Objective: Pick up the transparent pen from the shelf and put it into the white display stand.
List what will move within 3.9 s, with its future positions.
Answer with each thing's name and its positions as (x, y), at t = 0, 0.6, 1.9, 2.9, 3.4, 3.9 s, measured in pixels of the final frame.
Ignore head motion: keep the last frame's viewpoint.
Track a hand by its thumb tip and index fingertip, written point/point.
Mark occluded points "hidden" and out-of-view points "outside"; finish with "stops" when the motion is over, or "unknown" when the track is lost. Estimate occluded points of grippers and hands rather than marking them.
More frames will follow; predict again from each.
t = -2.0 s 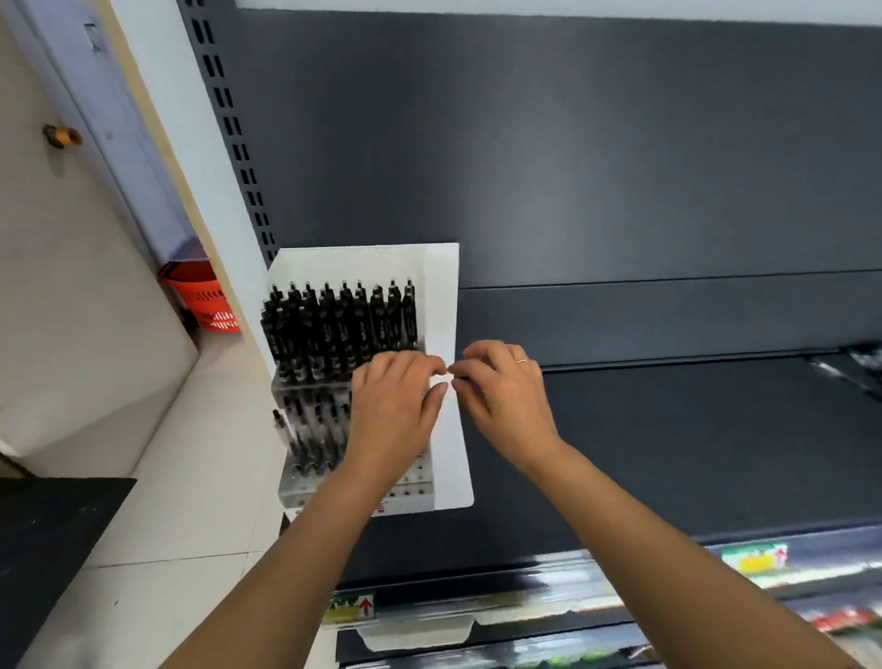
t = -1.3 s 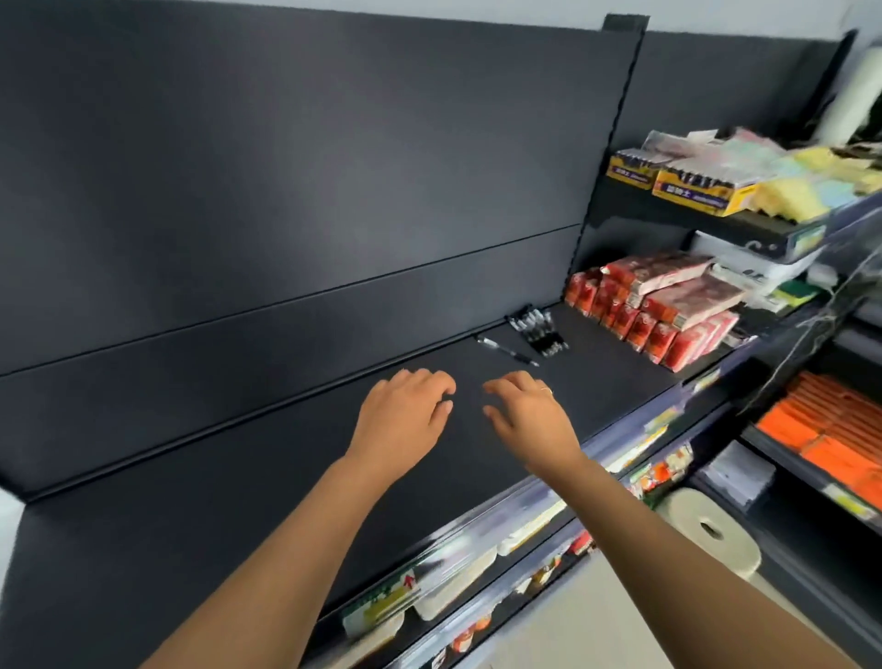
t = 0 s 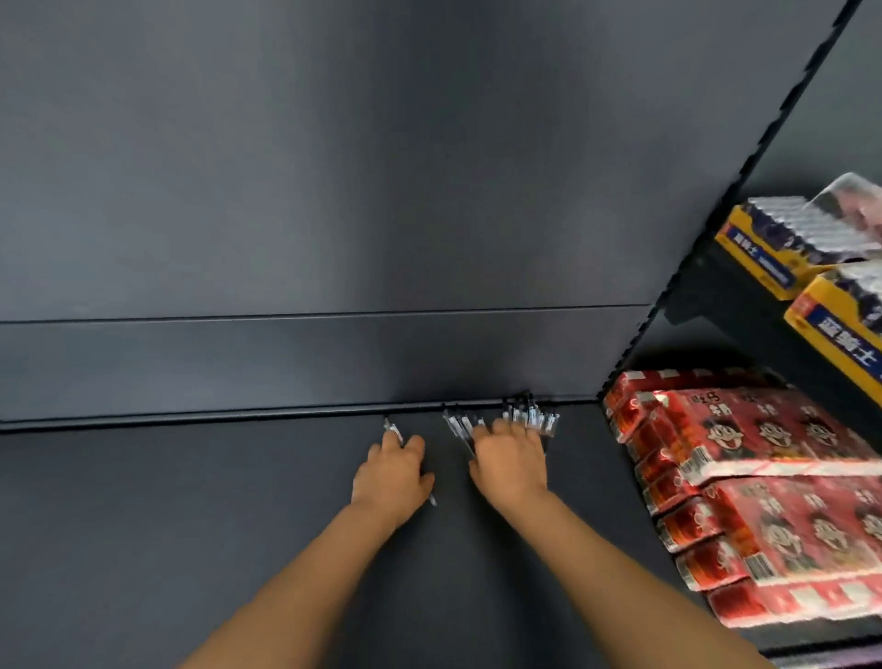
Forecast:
transparent pen with black grip: (409, 459) (372, 421) outside hidden hidden hidden
bunch of transparent pens: (463, 432) (435, 430) outside outside outside outside
left hand: (430, 474)/(416, 458) (367, 465)/(368, 440) outside outside outside outside
right hand: (474, 456)/(479, 431) (431, 456)/(432, 442) outside outside outside outside

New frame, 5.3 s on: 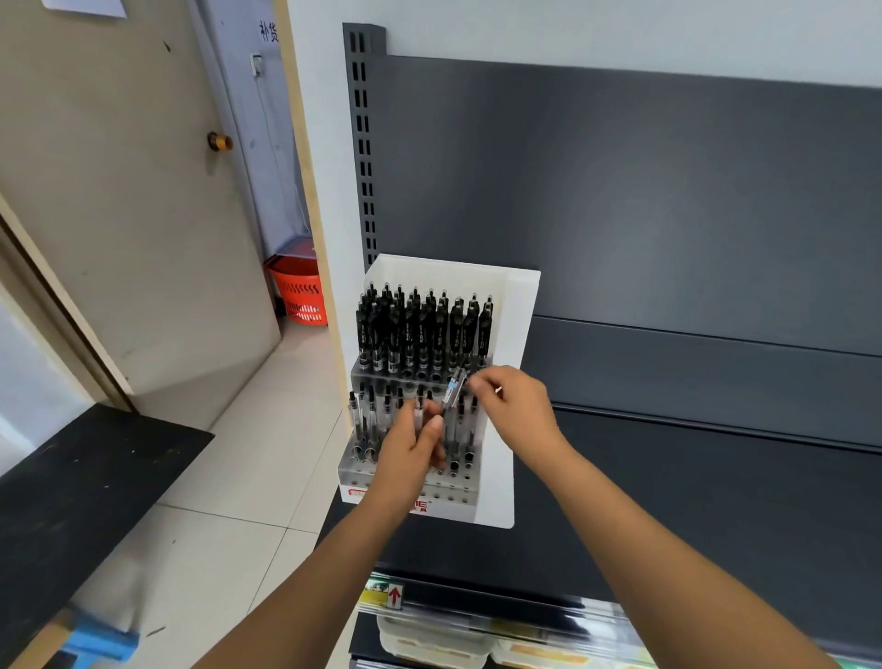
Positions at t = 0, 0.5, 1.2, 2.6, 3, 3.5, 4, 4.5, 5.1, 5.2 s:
bunch of transparent pens: (445, 403) (448, 415) (429, 420) hidden hidden hidden hidden hidden hidden hidden
left hand: (438, 416)/(444, 412) (463, 408)/(471, 410) (450, 413)/(442, 403) (455, 408)/(467, 392) (448, 424)/(465, 398) (492, 410)/(500, 406) (844, 495)/(839, 484) outside outside outside
right hand: (474, 374)/(468, 387) (507, 365)/(508, 364) (480, 389)/(478, 394) (497, 386)/(491, 392) (474, 414)/(475, 414) (523, 417)/(517, 408) (881, 510)/(863, 496) outside outside outside

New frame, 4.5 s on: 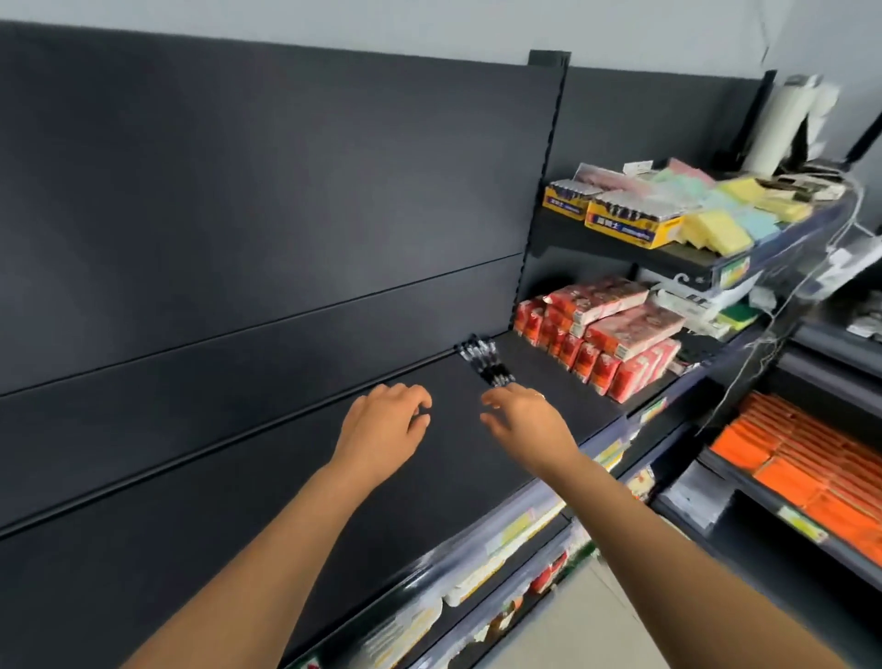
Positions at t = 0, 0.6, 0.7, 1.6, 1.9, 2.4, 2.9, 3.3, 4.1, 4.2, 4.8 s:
bunch of transparent pens: (482, 361) (482, 361) (483, 359) (406, 364) (350, 424) outside outside outside outside outside outside
left hand: (429, 403)/(432, 394) (467, 361)/(467, 358) (467, 361)/(464, 358) (441, 337)/(451, 343) (362, 380)/(385, 372) (51, 625)/(99, 612) outside outside outside outside outside
right hand: (483, 411)/(482, 395) (496, 362)/(496, 355) (492, 366)/(490, 356) (438, 358)/(427, 351) (377, 392)/(359, 394) (42, 597)/(33, 612) outside outside outside outside outside

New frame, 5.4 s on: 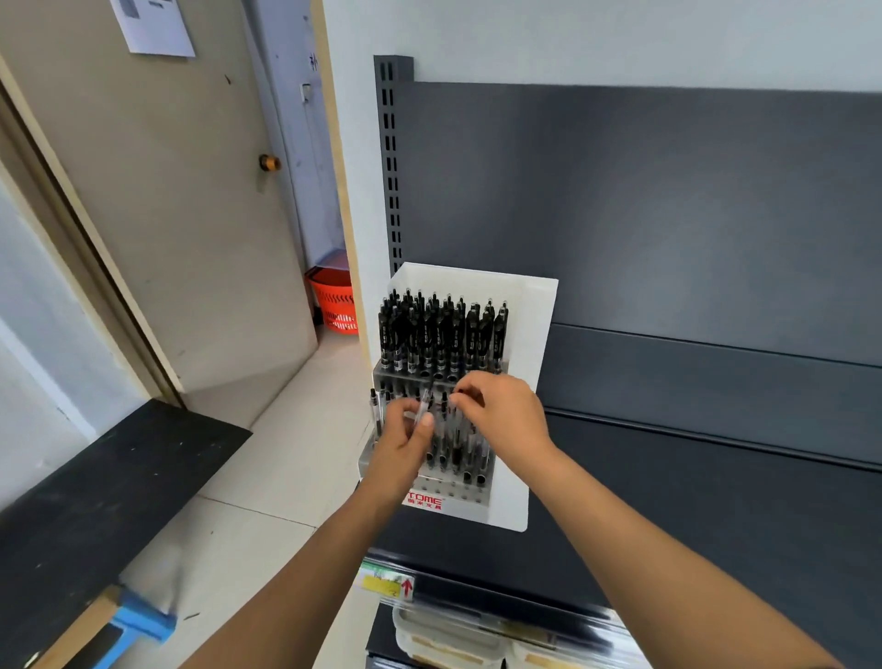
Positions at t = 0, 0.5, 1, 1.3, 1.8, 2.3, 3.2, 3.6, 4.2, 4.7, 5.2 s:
bunch of transparent pens: outside outside outside outside outside outside outside outside outside outside (853, 516)
left hand: (434, 408)/(426, 404) (426, 417)/(431, 411) (428, 400)/(436, 390) (424, 403)/(435, 393) (432, 396)/(443, 393) (715, 478)/(717, 475) outside outside outside outside outside
right hand: (450, 389)/(453, 386) (444, 401)/(448, 396) (441, 369)/(440, 375) (439, 392)/(441, 393) (455, 388)/(456, 396) (771, 504)/(758, 504) outside outside outside outside outside

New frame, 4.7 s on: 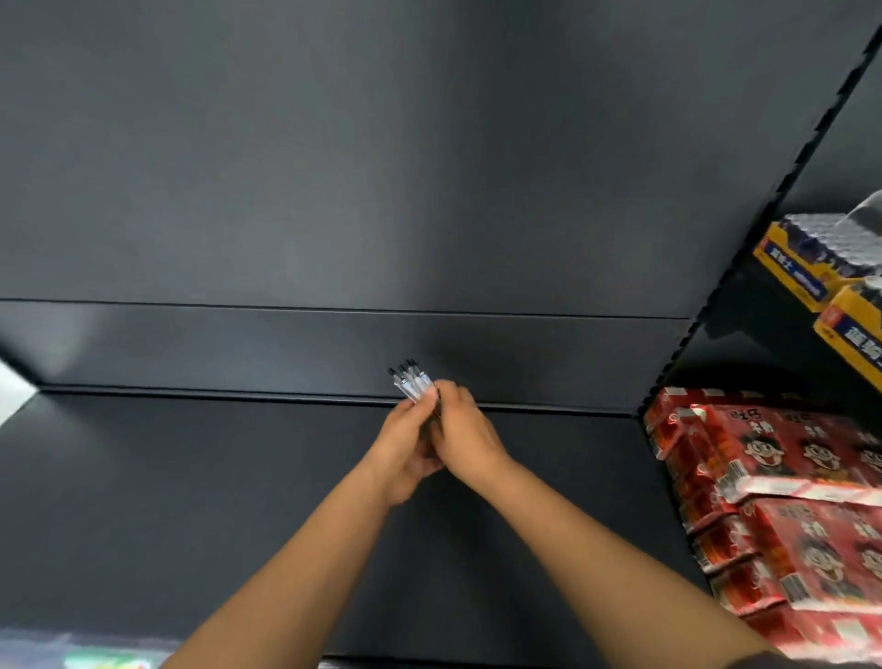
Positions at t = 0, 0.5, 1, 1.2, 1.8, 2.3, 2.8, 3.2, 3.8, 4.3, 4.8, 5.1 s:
bunch of transparent pens: (418, 390) (110, 480) outside outside outside outside outside outside outside outside outside outside
left hand: (437, 389)/(457, 394) (98, 455)/(122, 457) outside outside outside outside outside outside outside outside outside outside
right hand: (429, 410)/(426, 392) (125, 446)/(110, 435) outside outside outside outside outside outside outside outside outside outside

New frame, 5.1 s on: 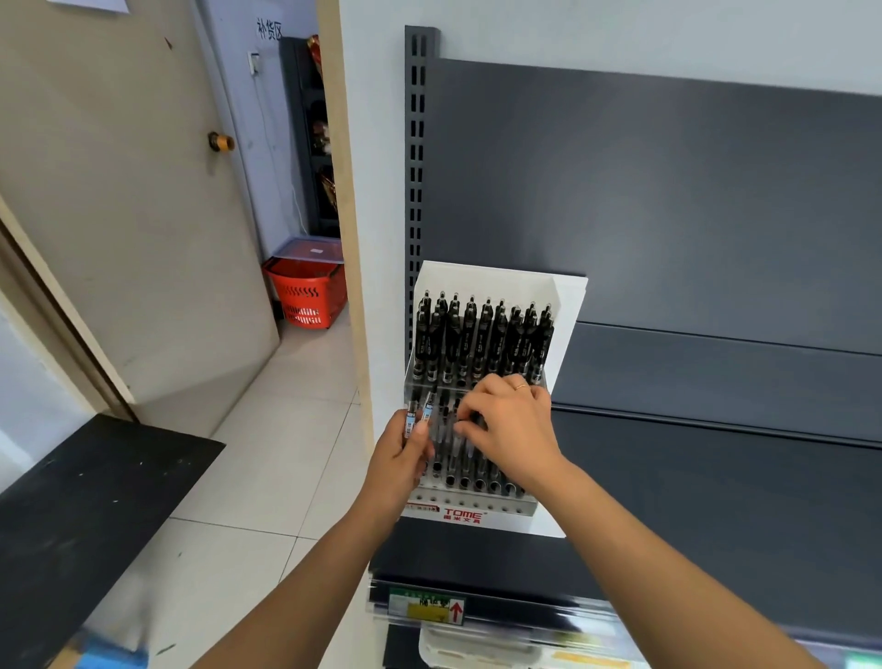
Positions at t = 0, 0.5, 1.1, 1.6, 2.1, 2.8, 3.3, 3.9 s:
bunch of transparent pens: (418, 421) (427, 428) (391, 418) (394, 417) (416, 421) (428, 432) hidden hidden
left hand: (426, 417)/(434, 432) (437, 426)/(448, 426) (408, 409)/(419, 413) (403, 416)/(403, 410) (417, 429)/(430, 427) (405, 416)/(417, 411) (405, 424)/(417, 414) (436, 417)/(444, 399)
right hand: (452, 417)/(455, 413) (443, 393)/(440, 395) (452, 373)/(445, 376) (435, 415)/(436, 411) (426, 393)/(418, 385) (429, 393)/(426, 389) (418, 414)/(422, 410) (491, 405)/(491, 401)

